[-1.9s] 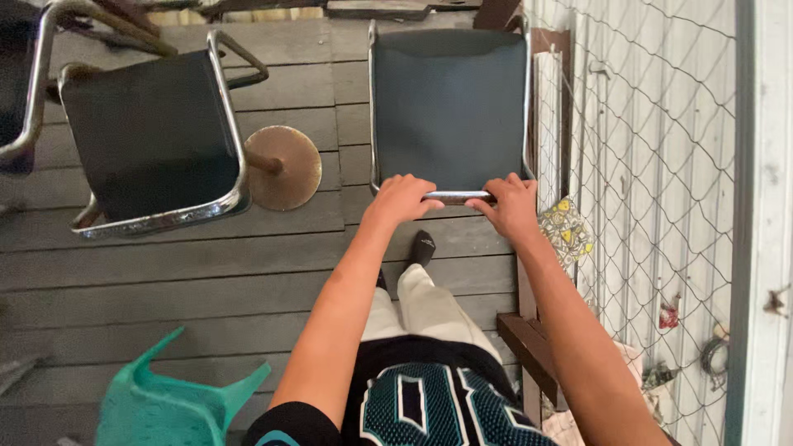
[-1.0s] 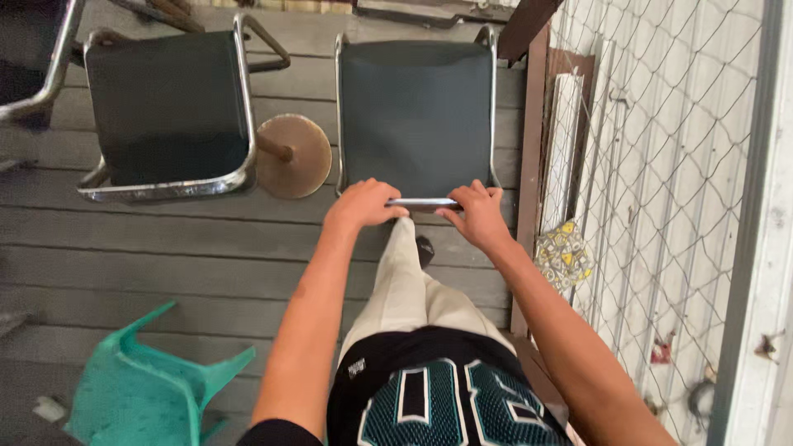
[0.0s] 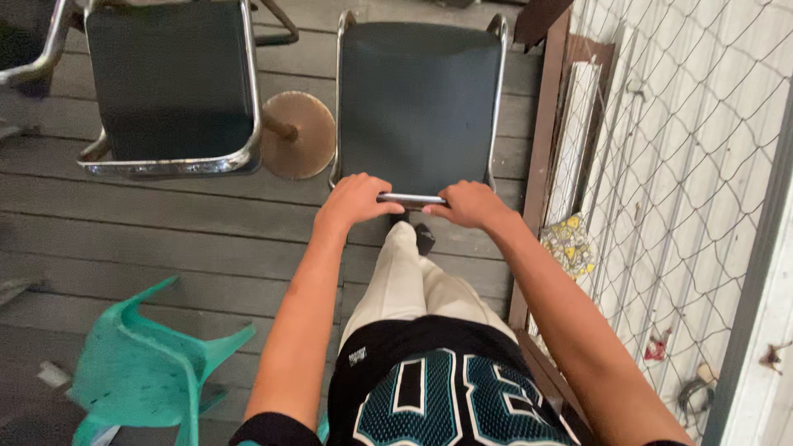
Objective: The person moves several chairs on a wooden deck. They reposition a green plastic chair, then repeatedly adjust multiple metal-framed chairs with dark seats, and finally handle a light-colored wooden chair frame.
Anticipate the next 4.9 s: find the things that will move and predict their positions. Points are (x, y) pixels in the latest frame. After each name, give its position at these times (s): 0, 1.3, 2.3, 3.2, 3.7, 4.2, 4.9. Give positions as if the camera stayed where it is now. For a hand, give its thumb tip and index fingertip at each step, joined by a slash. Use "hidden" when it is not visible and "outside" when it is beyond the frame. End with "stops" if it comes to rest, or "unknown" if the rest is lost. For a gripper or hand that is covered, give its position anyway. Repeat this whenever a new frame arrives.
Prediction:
chrome-framed bar stool with dark seat: (419, 105) (435, 65) (381, 76) stops
chrome-framed bar stool with dark seat: (171, 82) (171, 82) (156, 69) stops
chrome-framed bar stool with black seat: (27, 37) (27, 37) (27, 37) (27, 37) outside outside outside
left hand: (401, 212)/(385, 202) (387, 147)/(379, 134) (143, 172)/(130, 150) outside outside outside outside
right hand: (426, 215)/(446, 210) (413, 162)/(425, 146) (178, 175)/(181, 151) outside outside outside outside

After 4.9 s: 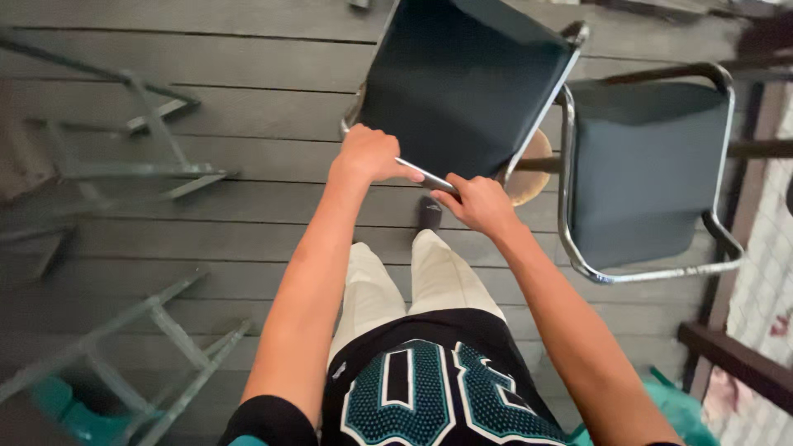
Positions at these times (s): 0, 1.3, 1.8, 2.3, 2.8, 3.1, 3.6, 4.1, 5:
chrome-framed bar stool with dark seat: (644, 173) (644, 173) (644, 173) (644, 173) (644, 173) (644, 173) (625, 178) (631, 164) (641, 137)
chrome-framed bar stool with black seat: (465, 89) (291, 78) (272, 87) (261, 87) (259, 106) stops
left hand: (421, 186)/(381, 167) (270, 188)/(244, 189) (253, 198)/(226, 200) (251, 182)/(235, 169) (449, 246)/(454, 229) (570, 286)/(586, 264) (620, 290)/(619, 274) (594, 262)/(594, 252) (613, 240)/(608, 226)
right hand: (433, 193)/(452, 193) (290, 197)/(313, 187) (271, 204)/(296, 195) (279, 197)/(285, 179) (485, 224)/(494, 214) (609, 262)/(618, 254) (634, 292)/(647, 278) (610, 260)/(627, 256) (648, 241)/(673, 238)

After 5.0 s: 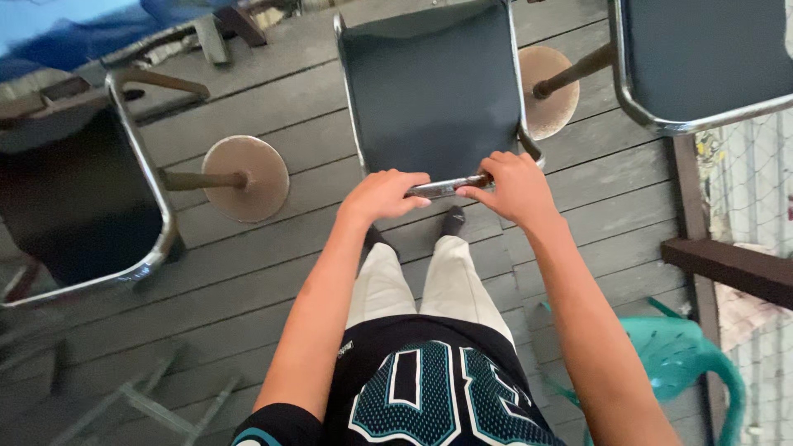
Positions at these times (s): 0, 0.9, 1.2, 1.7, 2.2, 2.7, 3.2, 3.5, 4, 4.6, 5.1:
chrome-framed bar stool with dark seat: (434, 93) (424, 84) (428, 88) (384, 78) (375, 76) (374, 80) (372, 77) (370, 72) (360, 75) (328, 73) (328, 73)
left hand: (428, 205)/(425, 192) (422, 196)/(424, 184) (433, 201)/(432, 191) (408, 198)/(399, 192) (384, 193)/(379, 187) (383, 196)/(381, 185) (380, 190)/(382, 178) (380, 186)/(379, 173) (326, 250)/(305, 226) (197, 384)/(191, 370) (148, 421)/(136, 410)
right hand: (460, 194)/(488, 182) (458, 181)/(486, 171) (465, 188)/(487, 183) (435, 183)/(452, 171) (411, 181)/(435, 175) (409, 187)/(435, 182) (412, 178)/(432, 170) (409, 179)/(432, 170) (373, 196)/(357, 164) (221, 336)/(213, 327) (158, 375)/(154, 366)

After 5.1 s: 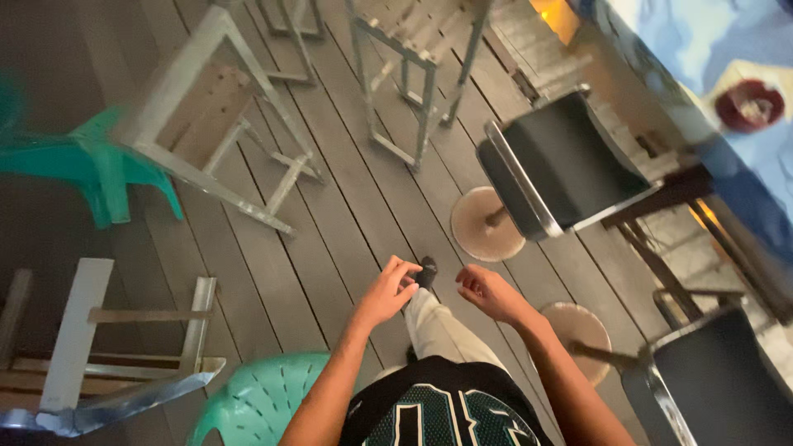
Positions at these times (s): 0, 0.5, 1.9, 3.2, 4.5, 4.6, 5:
slatted wooden chair with gray frame: (415, 37) (415, 37) (425, 32) (434, 53) (465, 44) stops
left hand: (416, 287)/(419, 272) (386, 177)/(388, 164) outside outside outside outside outside
right hand: (458, 290)/(460, 282) (413, 184)/(415, 180) (367, 32)/(370, 33) outside outside outside outside

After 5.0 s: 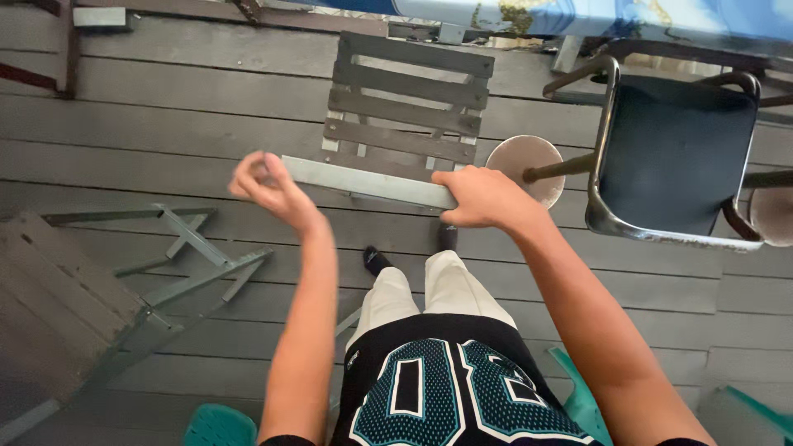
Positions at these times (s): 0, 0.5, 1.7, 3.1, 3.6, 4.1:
slatted wooden chair with gray frame: (404, 111) (402, 108) (374, 95) (357, 93) stops
left hand: (274, 155)/(261, 155) (284, 141)/(298, 160) (248, 139)/(273, 154) (251, 223)/(248, 220) (258, 396)/(248, 391) outside
right hand: (450, 217)/(440, 192) (434, 210)/(431, 181) (413, 182)/(407, 158) (337, 204)/(295, 181) (332, 356)/(297, 360) outside

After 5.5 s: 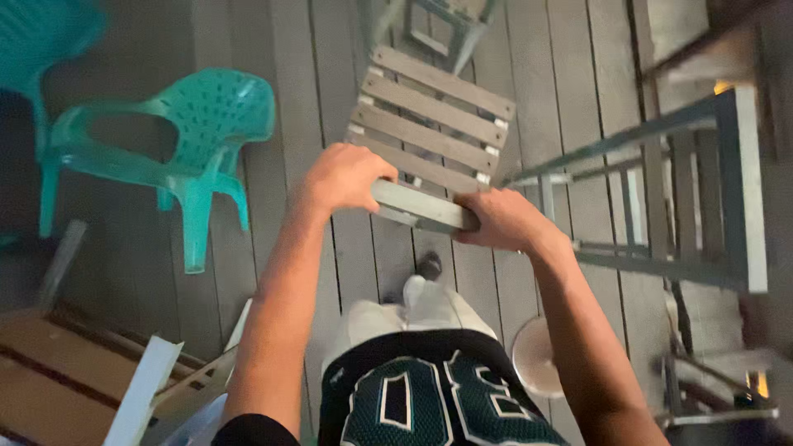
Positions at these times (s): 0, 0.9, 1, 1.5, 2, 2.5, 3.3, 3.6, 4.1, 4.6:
slatted wooden chair with gray frame: (428, 130) (439, 171) (457, 195) (496, 263) (472, 252) (479, 258) (466, 262) stops
left hand: (372, 210)/(391, 185) (348, 230)/(369, 206) (362, 251)/(387, 229) (415, 330)/(435, 316) (380, 321)/(406, 302) (418, 374)/(441, 361) outside outside outside outside
right hand: (459, 238)/(460, 216) (412, 276)/(422, 249) (427, 305)/(437, 277) (453, 394)/(471, 379) (447, 407)/(470, 393) (466, 410)/(472, 404) outside outside outside outside

